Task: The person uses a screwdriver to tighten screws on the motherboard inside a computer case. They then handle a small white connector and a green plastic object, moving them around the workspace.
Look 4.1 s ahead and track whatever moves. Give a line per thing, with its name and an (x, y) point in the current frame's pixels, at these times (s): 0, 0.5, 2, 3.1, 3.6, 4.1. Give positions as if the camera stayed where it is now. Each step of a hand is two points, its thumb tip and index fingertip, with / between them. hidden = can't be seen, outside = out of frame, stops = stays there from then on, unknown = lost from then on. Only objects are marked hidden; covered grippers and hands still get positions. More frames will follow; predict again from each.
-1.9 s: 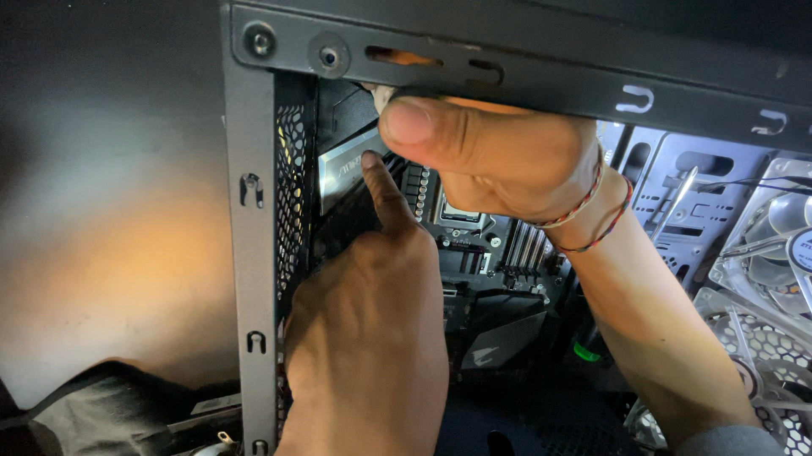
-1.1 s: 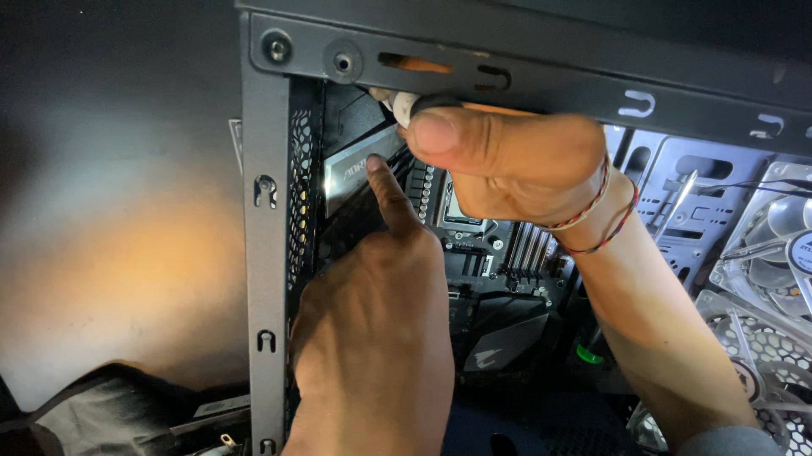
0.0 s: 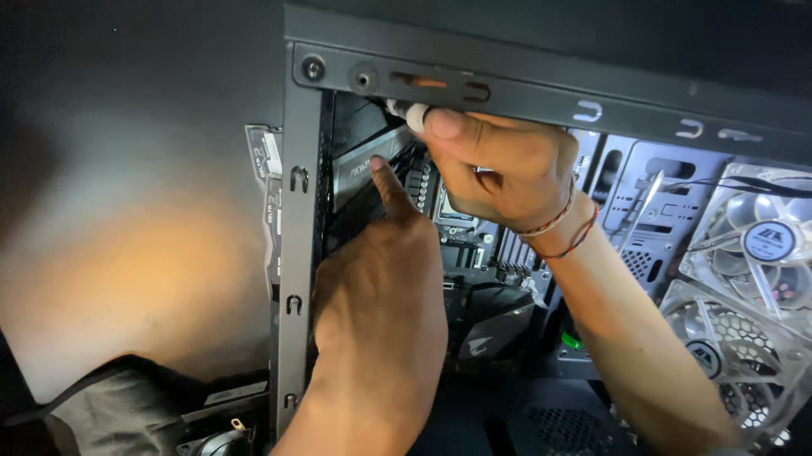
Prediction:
right hand: (426, 123)/(426, 122) (420, 133)/(436, 118) (390, 135)/(429, 113) (382, 139)/(426, 112) (382, 140)/(427, 120) (384, 126)/(430, 113)

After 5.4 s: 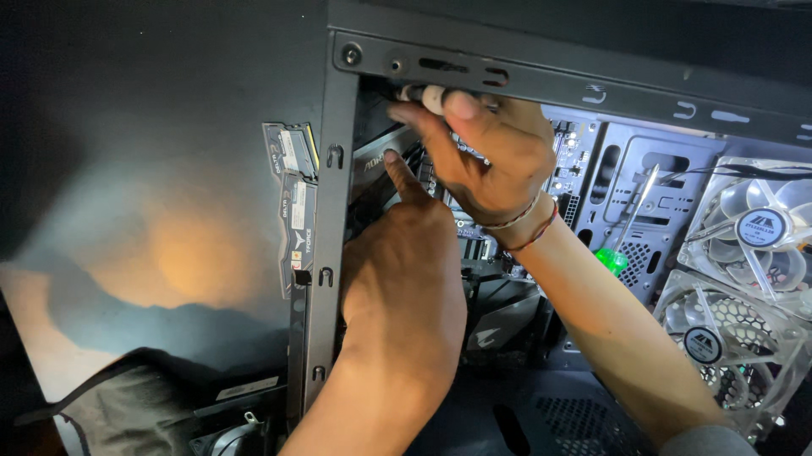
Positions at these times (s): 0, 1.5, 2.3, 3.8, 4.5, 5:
black and white screwdriver with taped tip: (433, 98) (545, 175) (635, 277) (637, 259) (583, 255) (572, 248)
left hand: (403, 236)/(389, 154) (472, 262)/(443, 259) (627, 263)/(647, 275) (537, 237)/(534, 277) (486, 280)/(490, 314) unknown
right hand: (404, 111)/(456, 90) (511, 186)/(599, 200) (660, 298)/(638, 287) (615, 261)/(672, 281) (571, 268)/(616, 266) unknown

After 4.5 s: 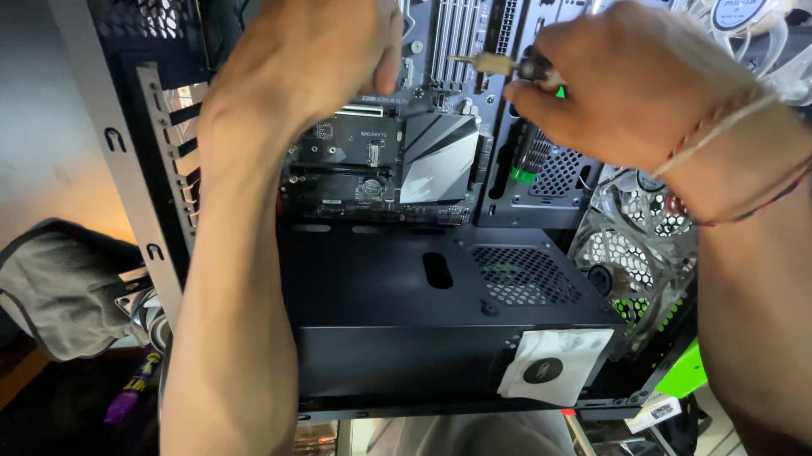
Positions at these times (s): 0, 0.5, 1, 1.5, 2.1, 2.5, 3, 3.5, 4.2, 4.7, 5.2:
black and white screwdriver with taped tip: (533, 70) (518, 56) (501, 42) (523, 52) (510, 59) (511, 54) (535, 25) (536, 29) (537, 24) (522, 40) (520, 37)

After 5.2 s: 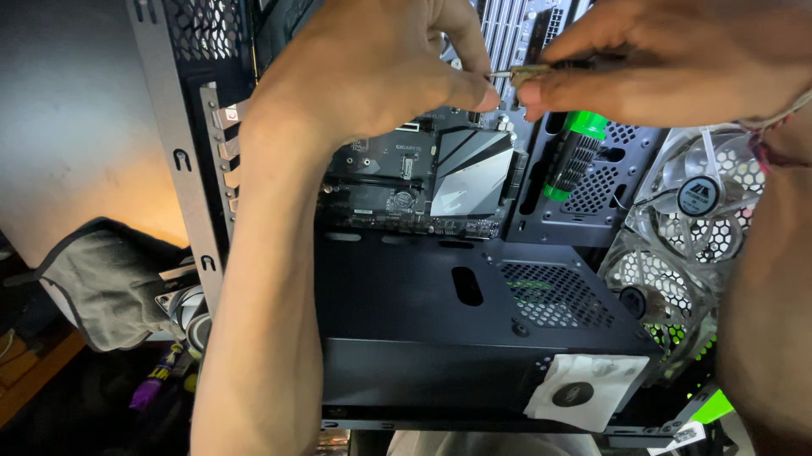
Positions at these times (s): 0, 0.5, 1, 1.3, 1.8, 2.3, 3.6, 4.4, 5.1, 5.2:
black and white screwdriver with taped tip: (565, 66) (571, 63) (575, 66) (586, 67) (597, 68) (596, 81) (614, 93) (619, 46) (613, 48) (611, 49)
left hand: (489, 106)/(471, 102) (497, 97)/(483, 95) (494, 111)/(476, 104) (496, 111)/(480, 106) (504, 113)/(493, 103) (518, 119)/(506, 119) (547, 85)/(547, 93) (559, 35)/(555, 41) (540, 55)/(538, 59) (541, 52)/(541, 65)
right hand: (527, 105)/(527, 116) (526, 96)/(538, 120) (527, 101)/(554, 89) (530, 93)/(553, 114) (523, 95)/(582, 126) (544, 96)/(545, 155) (608, 87)/(594, 147) (621, 41)/(601, 103) (621, 48)/(598, 104) (620, 50)/(601, 106)

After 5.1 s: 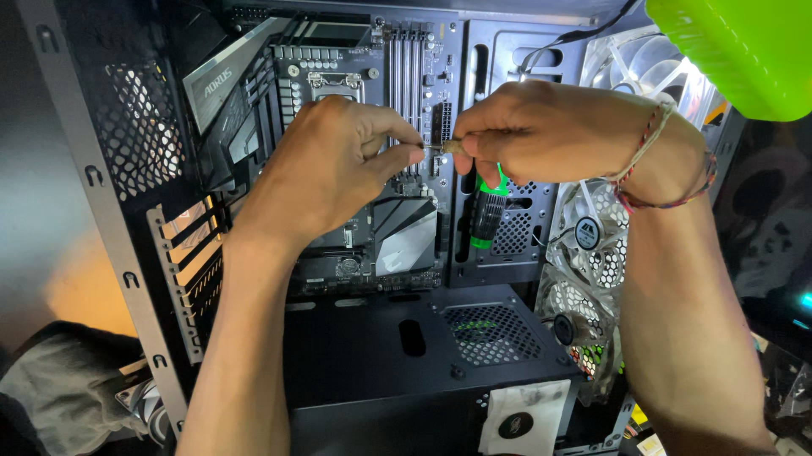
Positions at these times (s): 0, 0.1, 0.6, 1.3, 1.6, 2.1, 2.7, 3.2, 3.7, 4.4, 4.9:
black and white screwdriver with taped tip: (475, 143) (474, 144) (470, 146) (415, 185) (383, 203) (394, 179) (391, 199) (390, 214) (408, 209) (435, 179) (447, 167)
left hand: (418, 156)/(419, 157) (417, 154)/(421, 162) (419, 158)/(415, 160) (359, 243)/(348, 266) (364, 280)/(379, 285) (363, 286)/(382, 268) (386, 307)/(422, 302) (286, 235)/(282, 262) (280, 286)/(292, 258) (266, 158)/(348, 146) (285, 164)/(312, 113)
right hand: (478, 144)/(475, 182) (478, 145)/(478, 183) (468, 147)/(472, 184) (394, 197)/(390, 202) (365, 217)/(378, 220) (382, 190)/(395, 193) (378, 219)/(385, 207) (406, 223)/(409, 227) (433, 222)/(435, 220) (459, 188)/(458, 203) (466, 178)/(459, 191)

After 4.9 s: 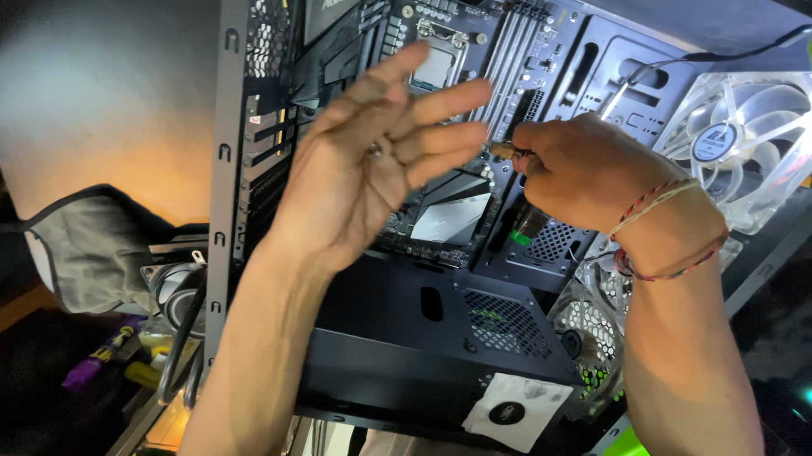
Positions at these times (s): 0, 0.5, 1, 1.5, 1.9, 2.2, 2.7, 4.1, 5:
black and white screwdriver with taped tip: (521, 153) (545, 145) (541, 163) (524, 168) (530, 166) (529, 168) (529, 168) (573, 195) (557, 180)
left hand: (396, 94)/(431, 55) (453, 129)/(466, 151) (424, 220)/(431, 208) (412, 263)/(414, 199) (414, 271)/(413, 206) (404, 278)/(408, 207) (404, 274)/(400, 239) (441, 201)/(457, 134) (411, 204)/(423, 130)
right hand: (538, 168)/(523, 180) (554, 158)/(555, 169) (543, 175)/(553, 191) (535, 184)/(533, 196) (516, 174)/(516, 160) (522, 179)/(530, 186) (520, 180)/(525, 171) (573, 191)/(598, 191) (542, 181)/(570, 182)

